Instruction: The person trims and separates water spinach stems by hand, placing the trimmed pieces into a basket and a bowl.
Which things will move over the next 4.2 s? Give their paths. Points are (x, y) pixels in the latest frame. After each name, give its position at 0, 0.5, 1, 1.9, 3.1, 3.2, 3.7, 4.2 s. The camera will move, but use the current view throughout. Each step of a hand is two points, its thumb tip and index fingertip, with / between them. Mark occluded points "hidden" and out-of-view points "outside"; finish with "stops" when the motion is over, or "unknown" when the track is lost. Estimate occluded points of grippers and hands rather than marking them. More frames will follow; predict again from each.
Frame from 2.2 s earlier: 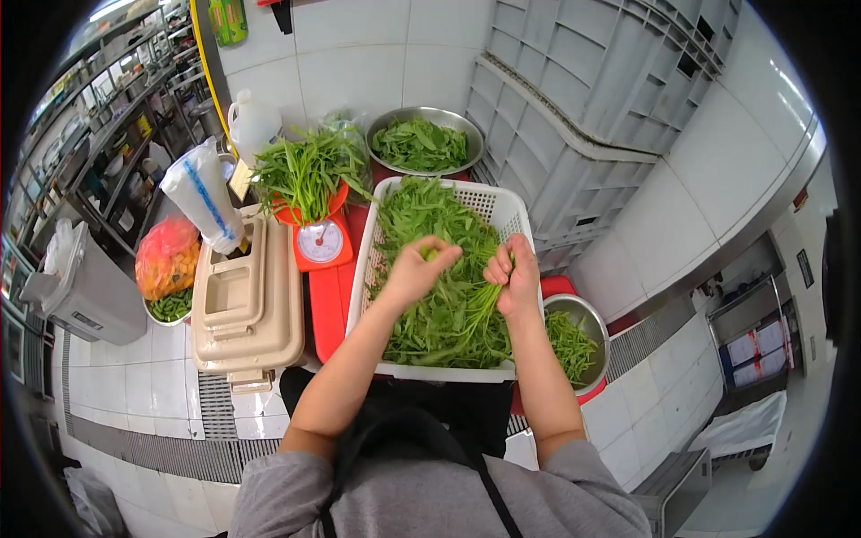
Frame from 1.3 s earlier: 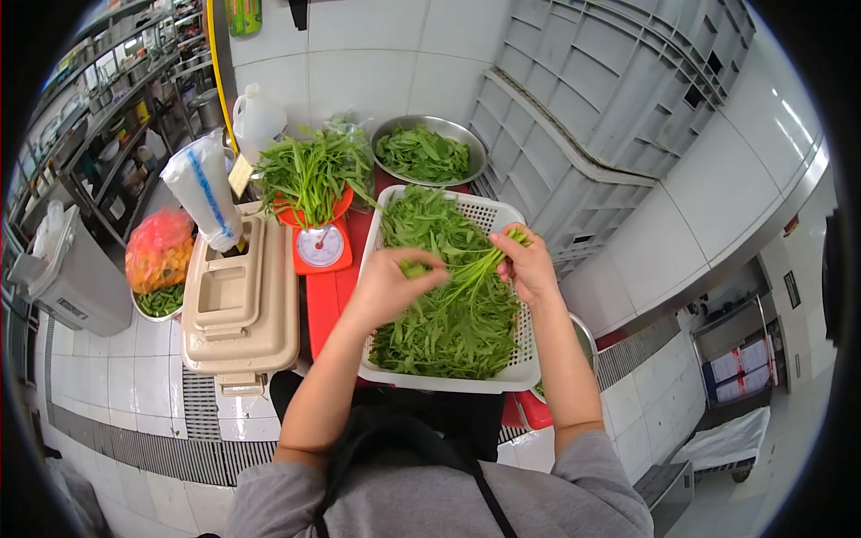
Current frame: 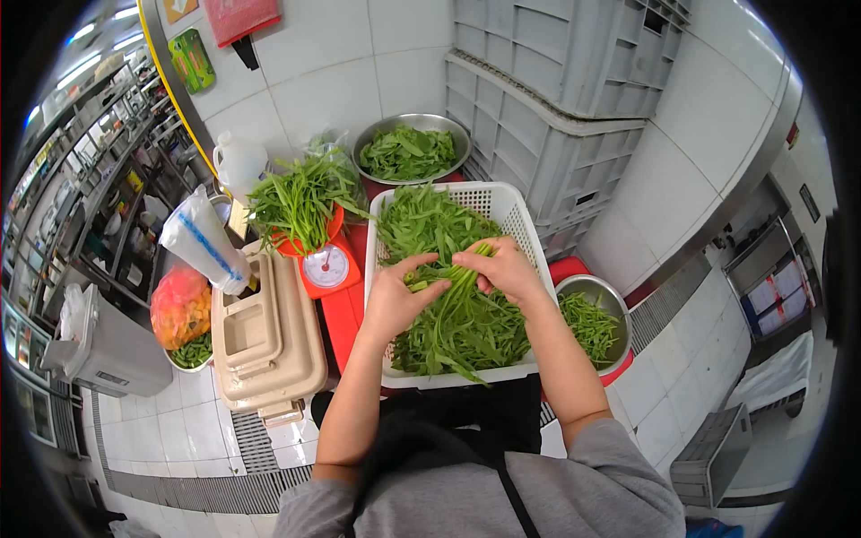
bunch of leafy water spinach: (459, 284) (455, 280) (458, 284) (309, 131) hidden hidden hidden hidden
handful of water spinach stem pieces: (418, 285) (415, 283) (429, 277) (399, 335) (359, 317) (374, 302) (524, 296) (628, 289)
left hand: (442, 281)/(432, 261) (440, 289)/(438, 284) (437, 278)/(440, 262) (418, 335)/(414, 329) (371, 310)/(369, 309) (386, 295)/(381, 286) (500, 311)/(501, 279) (414, 326)/(413, 314)
right hand: (457, 257)/(463, 263) (457, 263)/(456, 262) (458, 261)/(459, 260) (321, 114)/(316, 103) (356, 261)/(345, 259) (394, 267)/(371, 269) (503, 288)/(478, 280) (642, 269)/(633, 270)

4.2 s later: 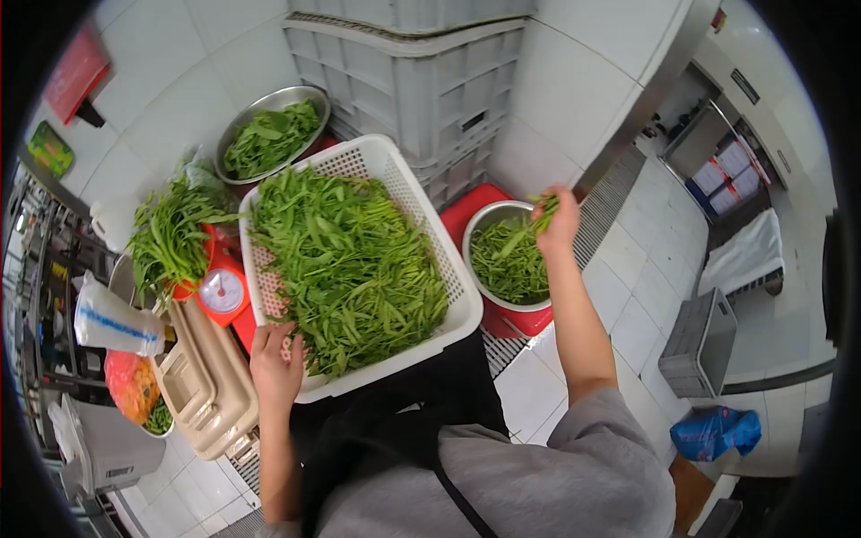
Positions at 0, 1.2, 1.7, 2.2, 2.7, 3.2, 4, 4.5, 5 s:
bunch of leafy water spinach: hidden hidden hidden hidden (344, 282) (442, 263) (440, 293) (442, 297) (400, 262)
left hand: (296, 339)/(290, 327) (306, 304)/(301, 296) (306, 285)/(308, 279) (290, 293)/(288, 289) (337, 305)/(334, 285) (364, 291)/(356, 264) (306, 267)/(294, 233) (382, 291)/(365, 240) (341, 284)/(309, 242)
right hand: (554, 188)/(543, 191) (428, 265)/(436, 247) (421, 269)/(432, 243) (317, 278)/(313, 273) (337, 261)/(328, 247) (465, 219)/(452, 223) (468, 247)/(453, 251) (445, 260)/(442, 254) (368, 253)/(376, 248)

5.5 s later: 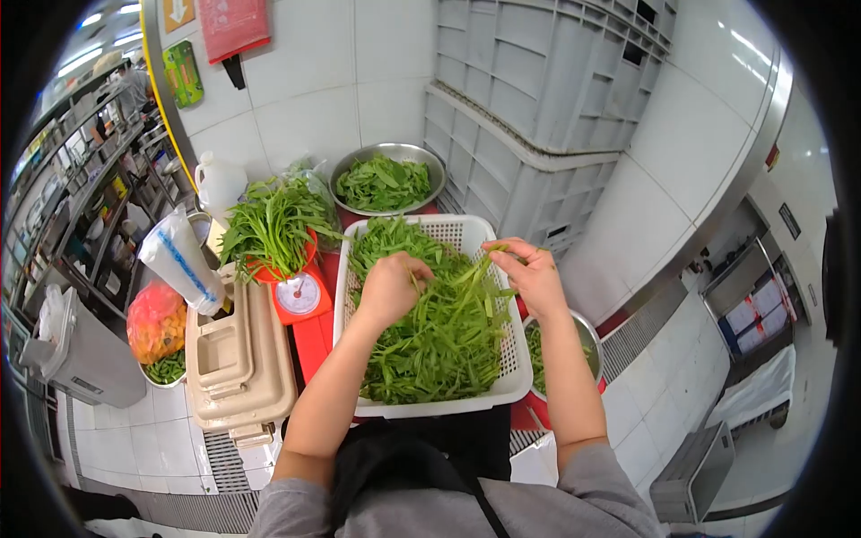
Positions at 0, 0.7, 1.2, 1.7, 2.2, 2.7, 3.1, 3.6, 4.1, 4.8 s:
bunch of leafy water spinach: (478, 273) (435, 298) (443, 307) (436, 295) (426, 310) (411, 321) (429, 341) (441, 348) (558, 354) (509, 361)
handful of water spinach stem pieces: hidden hidden (391, 234) (391, 245) (392, 256) (386, 271) (400, 285) (428, 297) (437, 302) (436, 255)
left hand: (422, 288)/(424, 279) (421, 256)/(422, 258) (391, 236)/(399, 236) (407, 256)/(407, 260) (402, 267)/(404, 271) (397, 298)/(395, 296) (392, 288)/(405, 291) (436, 297)/(441, 303) (436, 299)/(431, 314) (496, 250)/(486, 249)
right hand: (494, 258)/(486, 250) (436, 272)/(434, 261) (440, 287)/(443, 289) (440, 265)/(430, 266) (435, 268)/(427, 288) (405, 306)/(408, 307) (429, 317)/(436, 327) (448, 316)/(448, 314) (638, 329)/(614, 342) (543, 312)/(528, 326)

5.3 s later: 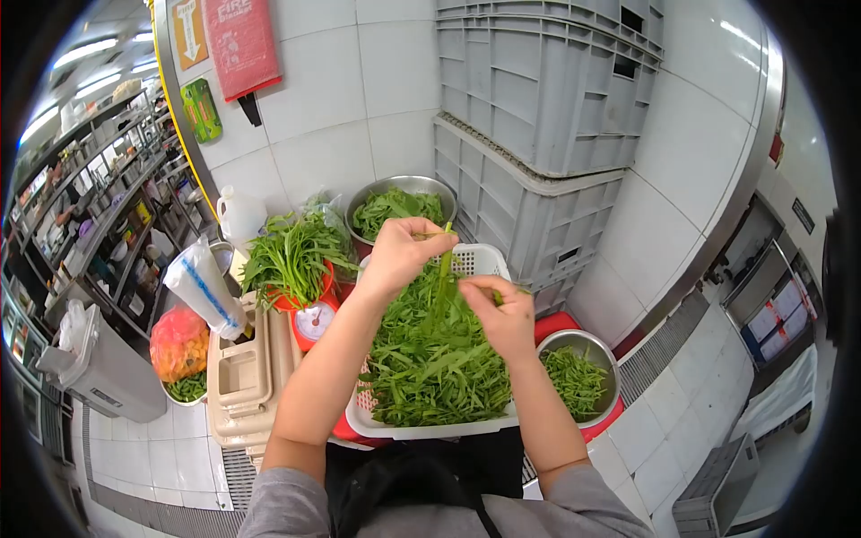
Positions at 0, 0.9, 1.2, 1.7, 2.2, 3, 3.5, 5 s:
bunch of leafy water spinach: (467, 330) (472, 372) (460, 361) (434, 354) (254, 191) hidden hidden hidden
handful of water spinach stem pieces: (430, 235) (360, 315) (366, 323) (335, 338) (306, 353) (480, 343) (577, 328) hidden
left hand: (454, 238)/(449, 242) (356, 297)/(358, 304) (385, 318)/(377, 323) (433, 365)/(426, 358) (312, 343)/(321, 340) (319, 333)/(337, 323) (434, 348)/(435, 339) (478, 375)/(472, 374)
right hand: (466, 287)/(465, 283) (520, 316)/(509, 336) (523, 294)/(513, 322) (441, 319)/(445, 326) (264, 179)/(275, 182) (336, 332)/(334, 323) (608, 299)/(596, 299) (480, 365)/(482, 347)

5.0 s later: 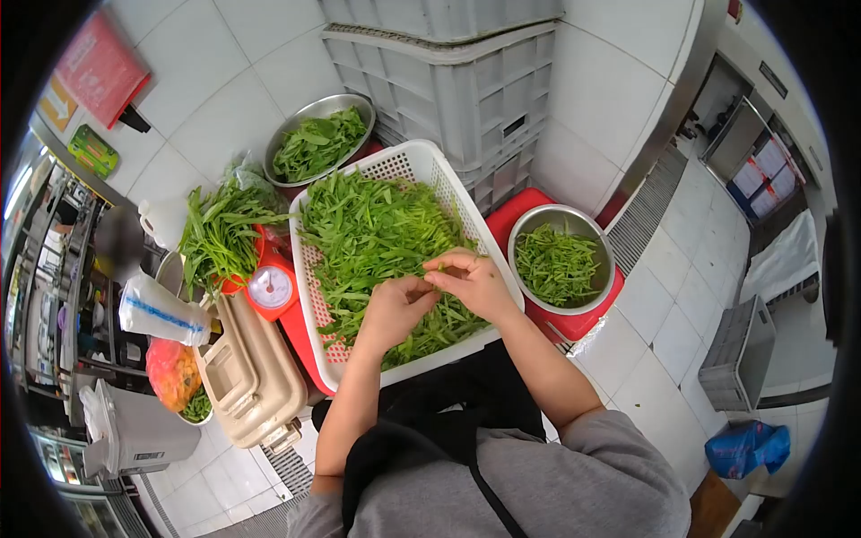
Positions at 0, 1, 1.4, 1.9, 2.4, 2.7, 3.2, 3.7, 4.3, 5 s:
bunch of leafy water spinach: hidden hidden (280, 161) (324, 240) (435, 250) (464, 299) (429, 321) (419, 333) (496, 321) (479, 326)
handful of water spinach stem pieces: hidden hidden hidden hidden (280, 264) (304, 284) (343, 314) (333, 281) (389, 259) (439, 240)
left hand: (434, 295)/(429, 295) (392, 203)/(386, 192) (253, 110)/(253, 106) (280, 145)/(270, 153) (270, 219)/(274, 225) (382, 343)/(367, 340) (373, 315)/(370, 326) (362, 283)/(354, 281) (379, 240)/(384, 239) (446, 243)/(442, 236)
right hand: (431, 284)/(429, 261) (482, 263)/(470, 255) (453, 263)/(448, 266) (331, 217)/(336, 209) (464, 187)/(454, 205) (474, 203)/(478, 236) (386, 278)/(389, 276) (365, 291)/(367, 289) (505, 244)/(505, 256) (461, 255)/(465, 278)

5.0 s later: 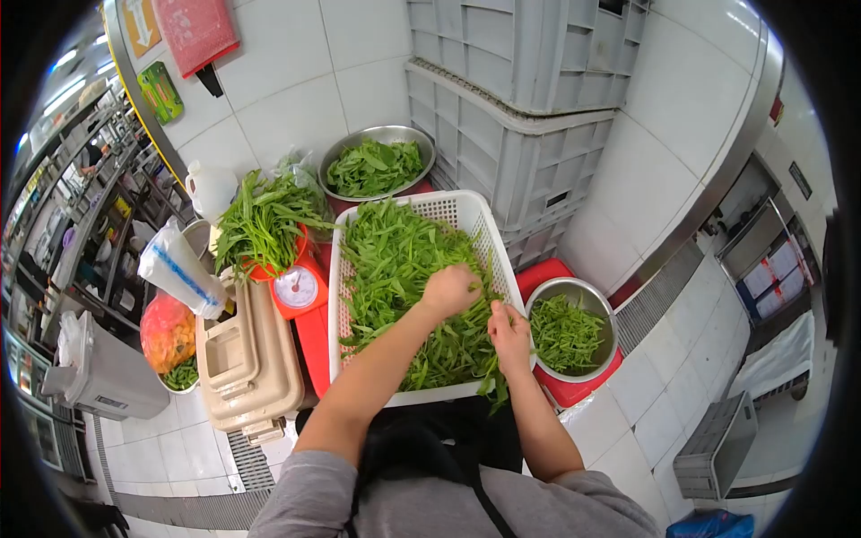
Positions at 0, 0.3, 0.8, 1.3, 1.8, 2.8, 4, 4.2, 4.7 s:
bunch of leafy water spinach: (495, 370) (490, 357) (462, 339) (418, 302) (405, 289) (399, 301) (518, 333) (516, 338) (467, 311)
handful of water spinach stem pieces: (474, 286) (404, 196) (341, 192) (333, 203) (324, 259) (310, 236) (452, 246) (432, 236) (354, 198)
left hand: (480, 291)/(477, 284) (426, 201)/(421, 192) (369, 186)/(361, 185) (355, 189)/(350, 192) (327, 243)/(335, 245) (343, 232)/(333, 244) (463, 254)/(454, 256) (465, 253)/(453, 248) (382, 201)/(378, 201)
right hand: (495, 304)/(492, 325) (486, 297)/(476, 308) (445, 279)/(444, 274) (395, 257)/(397, 251) (388, 238)/(392, 242) (378, 270)/(380, 262) (570, 276)/(555, 304) (549, 288)/(538, 308) (450, 258)/(450, 252)

